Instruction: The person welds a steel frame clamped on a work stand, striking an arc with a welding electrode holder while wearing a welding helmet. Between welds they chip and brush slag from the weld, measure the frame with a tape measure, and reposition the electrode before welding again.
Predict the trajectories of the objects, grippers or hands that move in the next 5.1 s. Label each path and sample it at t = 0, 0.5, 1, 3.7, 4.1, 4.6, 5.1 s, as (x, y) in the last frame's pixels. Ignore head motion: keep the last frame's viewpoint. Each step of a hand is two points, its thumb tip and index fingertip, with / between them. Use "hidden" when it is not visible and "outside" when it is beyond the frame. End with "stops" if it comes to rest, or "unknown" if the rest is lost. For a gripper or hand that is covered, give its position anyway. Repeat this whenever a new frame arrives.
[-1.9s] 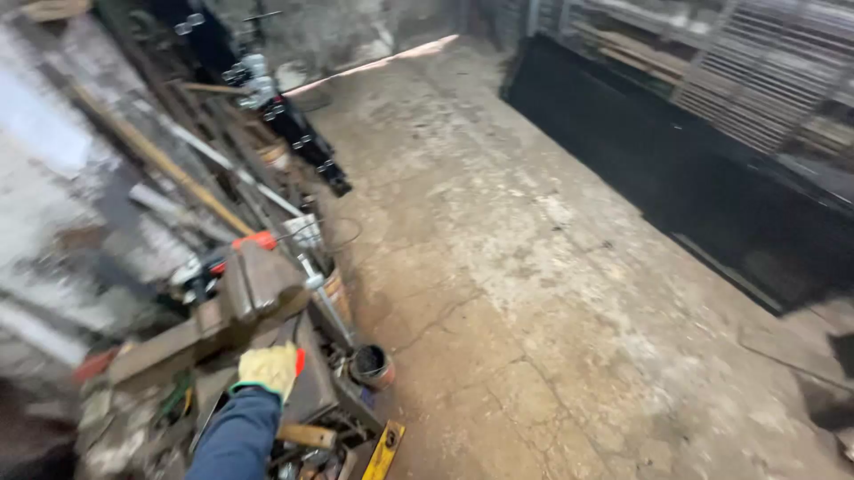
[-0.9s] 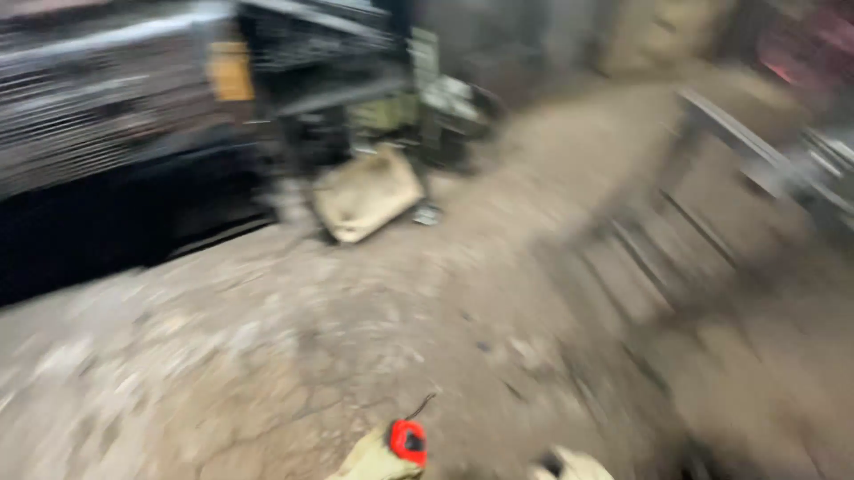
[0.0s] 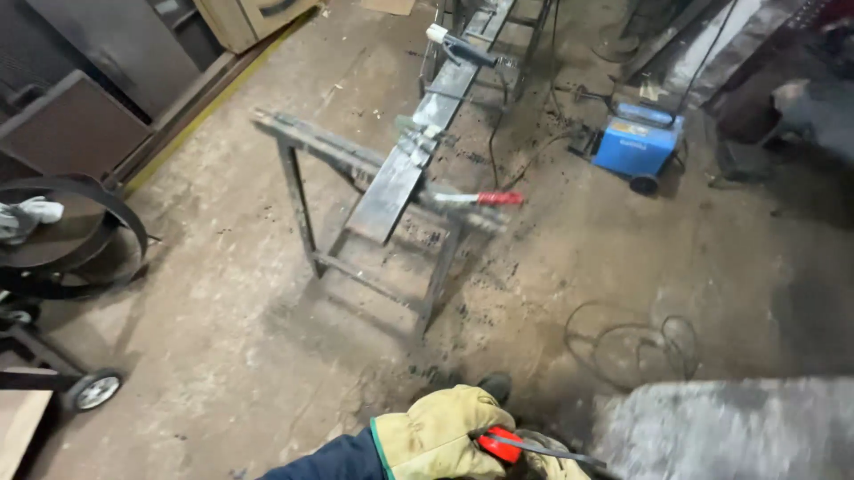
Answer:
red tape measure: (500, 444) (599, 335) (634, 189) hidden (670, 50) (655, 9) outside
left hand: (498, 475)/(506, 439) (605, 349)/(598, 311) (657, 180)/(630, 169) unknown

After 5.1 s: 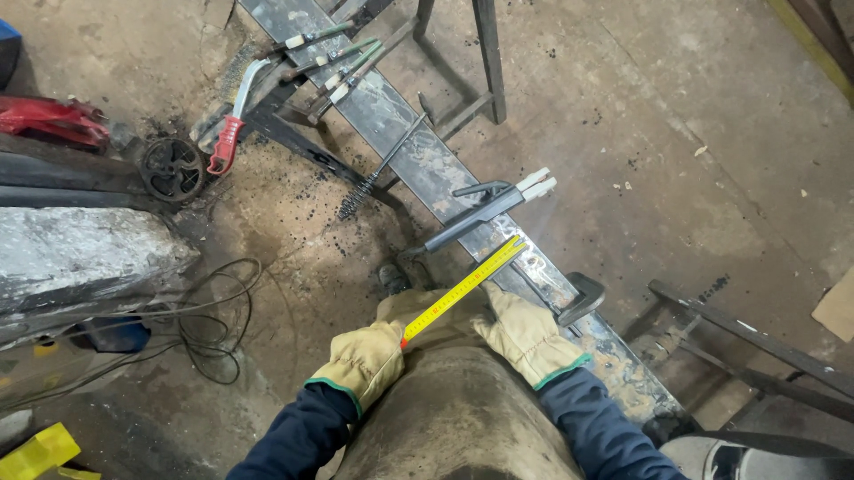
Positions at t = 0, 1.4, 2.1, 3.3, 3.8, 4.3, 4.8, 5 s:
red tape measure: (402, 344) (384, 365) (398, 347) (755, 319) (743, 230) (673, 182) (639, 176) (660, 181)
left hand: (396, 340)/(392, 341) (386, 348)/(386, 345) (388, 348)/(391, 345) (445, 325)/(434, 284) (443, 322)/(429, 292) (454, 319)/(437, 276) stops
right hand: (477, 324)/(486, 282) (480, 331)/(489, 306) (478, 342)/(489, 326) (728, 235)/(711, 257) (717, 227)/(718, 223) (612, 167)/(624, 160) (596, 192)/(602, 191) (614, 190)/(621, 186)

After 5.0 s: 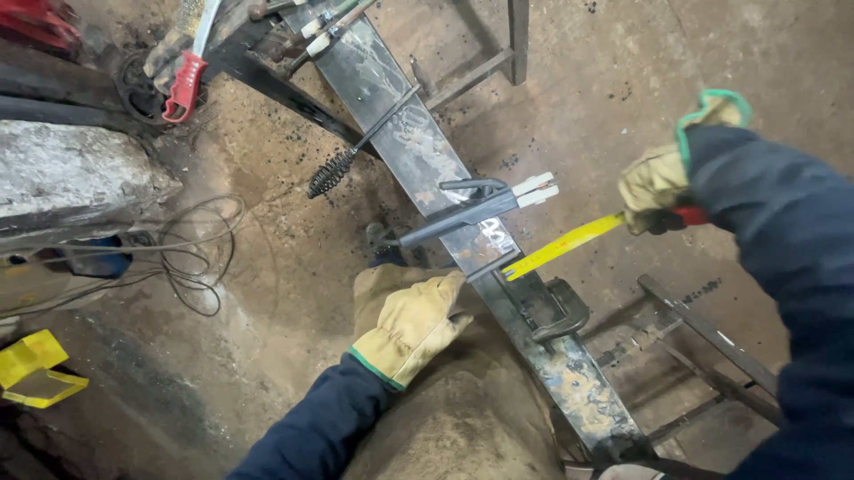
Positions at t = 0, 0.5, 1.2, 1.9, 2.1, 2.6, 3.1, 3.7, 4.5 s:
red tape measure: (687, 216) (546, 303) (526, 166) (539, 153) stops
welding electrode holder with electrode: (480, 211) (480, 211) (480, 211) (480, 211) (480, 211) (480, 211) (480, 211) (494, 204) (234, 259)
left hand: (466, 322)/(457, 278) (509, 360)/(520, 296) (491, 195)/(520, 151) (508, 285)/(577, 252) (510, 282)/(573, 252) (521, 277)/(571, 256) (550, 270)/(577, 260) (557, 260)/(526, 220) (325, 254)/(318, 255)
right hand: (638, 215)/(645, 213) (574, 263)/(554, 235) (526, 306)/(614, 285) (535, 330)/(613, 337) (525, 330)/(608, 336) (493, 298)/(495, 299) (512, 272)/(495, 259) (521, 273)/(507, 258) (529, 275)/(510, 263)

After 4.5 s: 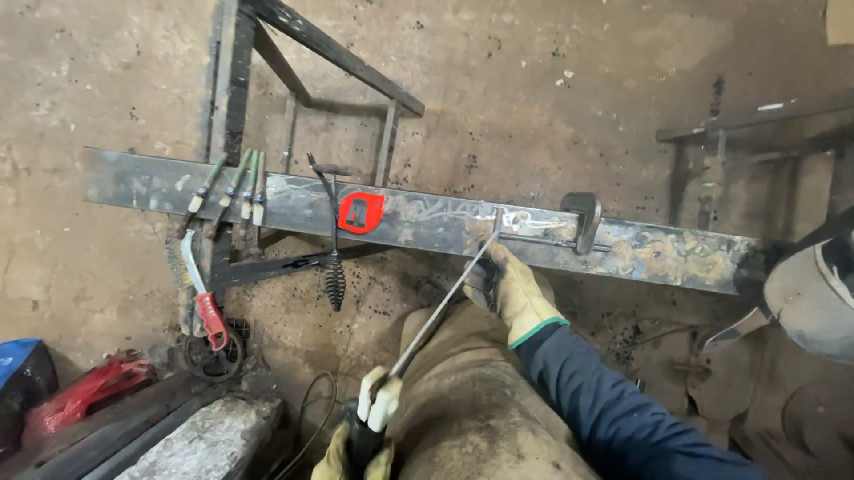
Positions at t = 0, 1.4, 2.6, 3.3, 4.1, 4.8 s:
welding electrode holder with electrode: (368, 429) (384, 400) (362, 378) (370, 392) (381, 369) (370, 384)
left hand: (388, 378)/(387, 383) (398, 432)/(373, 393) (402, 329)/(397, 320) (410, 350)/(413, 340) (419, 328)/(417, 317) (415, 337)/(413, 330)
right hand: (494, 241)/(475, 249) (496, 241)/(477, 251) (492, 243)/(478, 248) (492, 242)/(474, 247) (512, 232)/(490, 235) (493, 239)/(475, 244)

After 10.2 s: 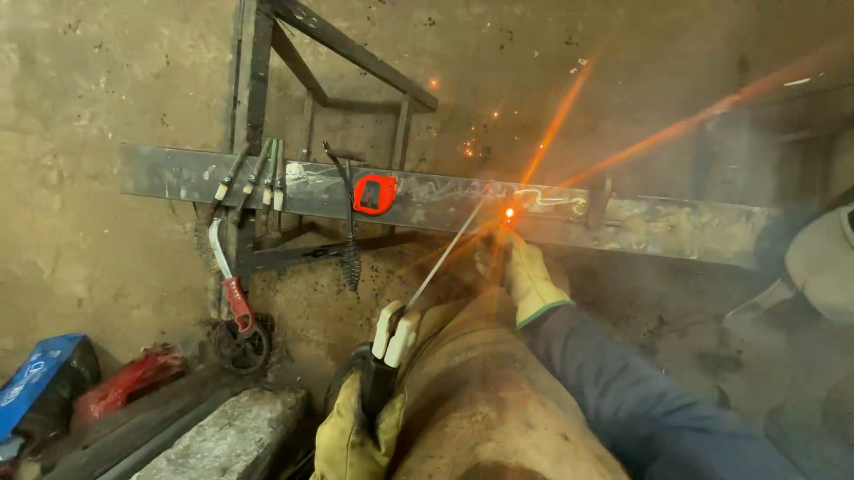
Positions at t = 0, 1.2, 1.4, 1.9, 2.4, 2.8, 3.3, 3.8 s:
welding electrode holder with electrode: (382, 373) (398, 178) stops
chipping hammer with spring handle: (350, 221) (270, 221) (263, 194) (187, 173) (409, 236) (413, 237) (399, 238) (271, 194)
left hand: (411, 314)/(409, 318) (317, 248)/(300, 246) (301, 218)/(287, 223) (252, 216)/(241, 192) (405, 275)/(398, 264) (409, 265)/(401, 259) (400, 265)/(392, 261) (298, 215)/(276, 216)
right hand: (505, 228)/(488, 229) (463, 299)/(476, 288) (445, 305)/(462, 288) (460, 295)/(465, 290) (481, 292)/(496, 287) (507, 301)/(521, 297) (516, 303)/(533, 296) (514, 297)/(525, 290)

